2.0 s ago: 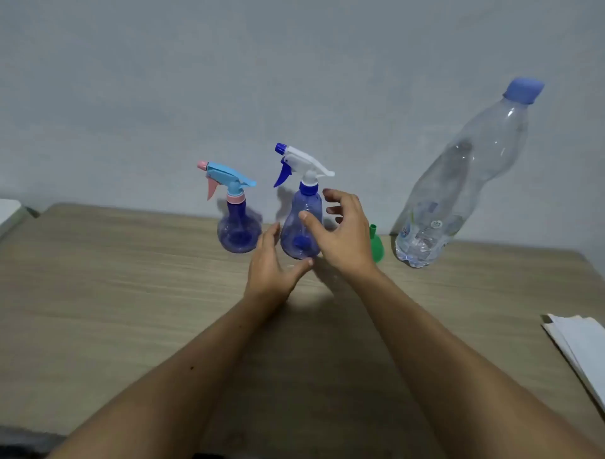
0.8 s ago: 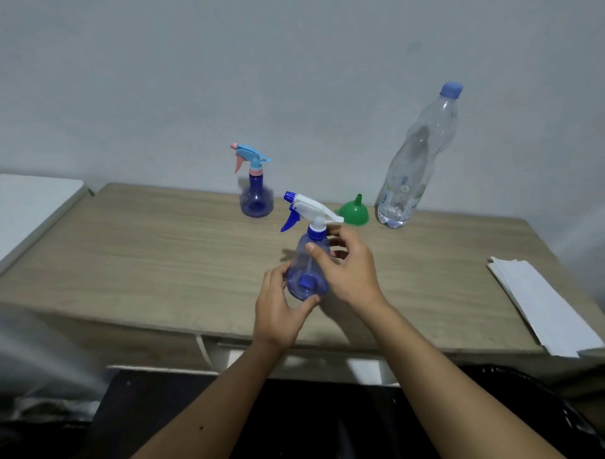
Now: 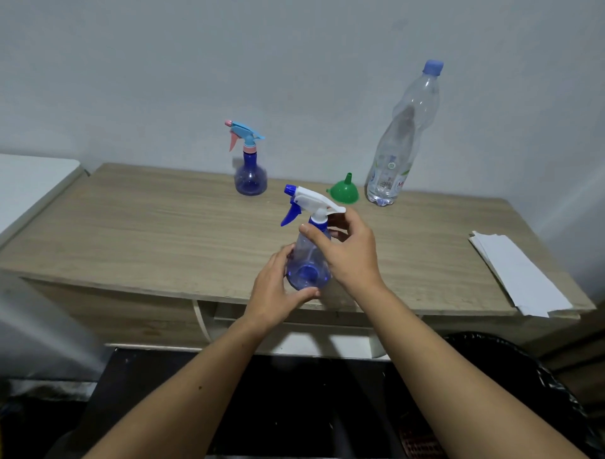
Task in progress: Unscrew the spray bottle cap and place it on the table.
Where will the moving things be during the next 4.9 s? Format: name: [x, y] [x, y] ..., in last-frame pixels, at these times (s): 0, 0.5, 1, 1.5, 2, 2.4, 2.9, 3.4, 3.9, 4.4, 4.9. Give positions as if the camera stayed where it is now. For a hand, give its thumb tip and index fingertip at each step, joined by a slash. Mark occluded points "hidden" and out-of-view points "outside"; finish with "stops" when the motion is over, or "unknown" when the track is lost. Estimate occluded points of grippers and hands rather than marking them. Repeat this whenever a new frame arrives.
white and blue trigger spray cap: [313, 203] [316, 209] [320, 210] [323, 208] [320, 209] [319, 209] [317, 191] [372, 103] [386, 170] [357, 246] [352, 256]
right hand: [304, 226]/[321, 213] [314, 225]/[320, 214] [311, 226]/[325, 209] [317, 226]/[324, 210] [321, 229]/[324, 206] [317, 229]/[322, 205] [322, 210]/[328, 192] [369, 130]/[387, 117] [387, 191]/[403, 181] [363, 260]/[371, 254] [355, 268]/[366, 263]

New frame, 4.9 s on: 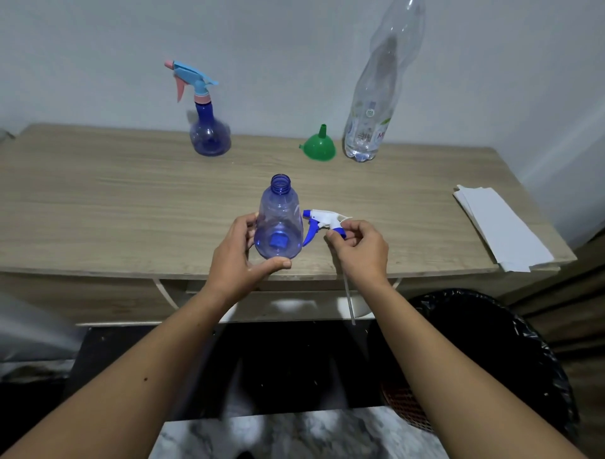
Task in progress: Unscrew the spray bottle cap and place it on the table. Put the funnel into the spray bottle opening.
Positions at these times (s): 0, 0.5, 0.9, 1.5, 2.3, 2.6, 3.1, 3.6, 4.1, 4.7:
green plastic funnel: [319, 146] [319, 146] [319, 146] [316, 143] [317, 149] [326, 145] [318, 157] [309, 138] [285, 146] [279, 151]
left hand: [294, 264]/[264, 216] [293, 262]/[263, 214] [291, 255]/[261, 214] [288, 254]/[260, 217] [289, 251]/[260, 215] [291, 257]/[261, 213] stops
right hand: [330, 233]/[342, 227] [324, 206]/[341, 197] [307, 166]/[330, 149] [308, 150]/[332, 137] [308, 160]/[325, 141] [313, 158]/[326, 133] [306, 165]/[323, 132] [292, 156]/[312, 110] [261, 169]/[270, 122] [250, 169]/[266, 126]

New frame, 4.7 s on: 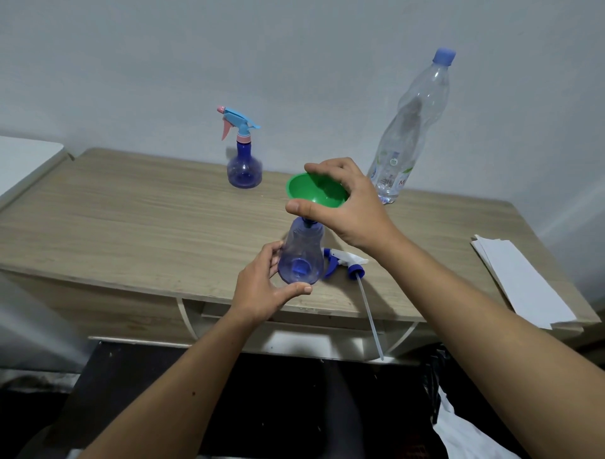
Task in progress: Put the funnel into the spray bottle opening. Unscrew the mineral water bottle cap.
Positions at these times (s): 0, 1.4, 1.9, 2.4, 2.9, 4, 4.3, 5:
large clear mineral water bottle: [409, 133] [409, 133] [409, 133] [410, 123] [416, 124] [469, 229] [466, 228] [478, 232]
small light blue screw cap: [443, 57] [443, 57] [443, 57] [435, 55] [438, 51] [533, 137] [525, 138] [544, 143]
left hand: [317, 290]/[286, 242] [364, 315]/[333, 284] [415, 213]/[383, 186] [409, 186]/[367, 164] [415, 190]/[388, 170] [444, 307]/[412, 267] [435, 304]/[408, 265] [436, 304]/[407, 266]
right hand: [289, 206]/[305, 169] [401, 197]/[407, 173] [429, 170]/[446, 149] [397, 147]/[422, 130] [404, 149]/[429, 130] [448, 263]/[490, 230] [453, 258]/[497, 224] [532, 142]/[556, 141]

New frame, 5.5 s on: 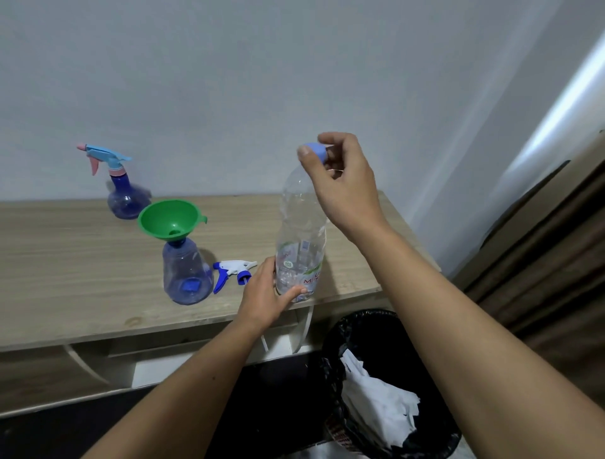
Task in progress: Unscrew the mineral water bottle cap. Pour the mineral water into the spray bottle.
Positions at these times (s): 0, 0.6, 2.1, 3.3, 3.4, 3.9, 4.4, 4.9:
large clear mineral water bottle: [303, 228] [303, 228] [303, 228] [309, 220] [309, 217] [282, 212] [273, 210] [266, 203]
small light blue screw cap: [315, 152] [315, 153] [346, 275] hidden hidden [325, 282] stops
left hand: [306, 288]/[285, 261] [308, 288]/[285, 261] [307, 290]/[286, 260] [284, 309]/[252, 265] [263, 312]/[235, 275] [198, 274]/[158, 248] [198, 266]/[171, 239] [197, 266]/[170, 239]
right hand: [304, 150]/[314, 147] [301, 155]/[318, 146] [341, 279]/[346, 266] [289, 245]/[329, 220] [282, 240]/[328, 218] [258, 236]/[300, 214] [256, 236]/[289, 202] [278, 237]/[283, 188]

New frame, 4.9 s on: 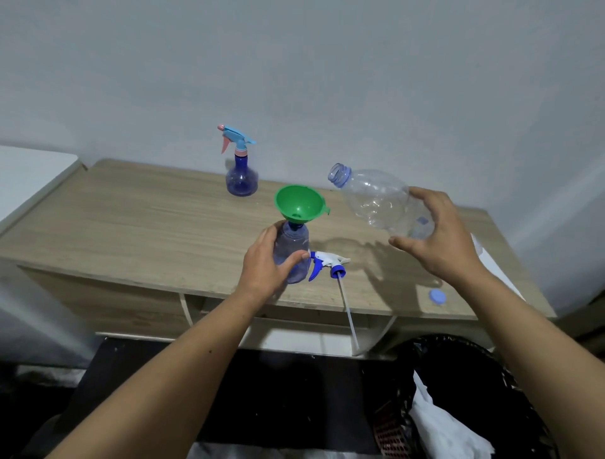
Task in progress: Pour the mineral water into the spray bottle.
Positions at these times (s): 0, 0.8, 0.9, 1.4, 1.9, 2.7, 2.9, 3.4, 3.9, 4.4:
large clear mineral water bottle: [392, 205] [398, 209] [403, 208] [418, 197] [421, 199] [417, 202] [409, 205] [394, 207] [409, 210] [414, 210]
right hand: [391, 241]/[407, 193] [382, 232]/[393, 179] [384, 230]/[393, 177] [397, 216]/[403, 165] [396, 218]/[401, 166] [393, 221]/[401, 169] [390, 227]/[403, 174] [377, 233]/[405, 189] [383, 228]/[423, 204] [383, 228]/[430, 208]

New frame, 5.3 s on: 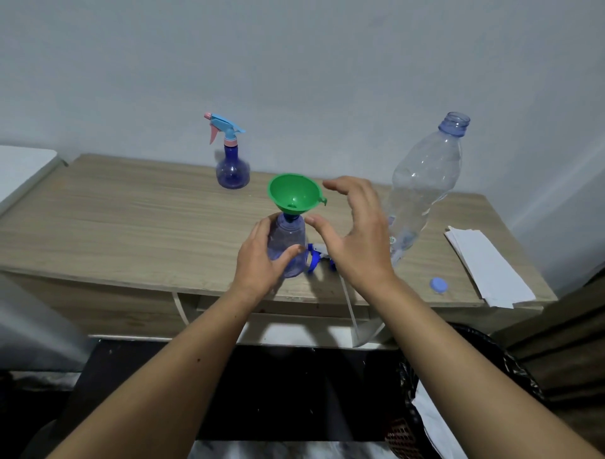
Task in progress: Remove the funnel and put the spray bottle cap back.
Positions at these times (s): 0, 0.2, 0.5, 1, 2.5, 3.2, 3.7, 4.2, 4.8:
white and blue trigger spray cap: [319, 254] [319, 254] [319, 254] [319, 254] [319, 254] [326, 253] [335, 208] [349, 89] [324, 124]
green plastic funnel: [295, 193] [295, 193] [299, 193] [323, 178] [326, 221] stops
right hand: [312, 216]/[327, 189] [307, 217]/[309, 205] [310, 212]/[312, 207] [342, 191]/[343, 189] [337, 247]/[342, 238] [327, 258]/[335, 264] [344, 222]/[350, 218] [349, 130]/[355, 125] [323, 156]/[328, 150]

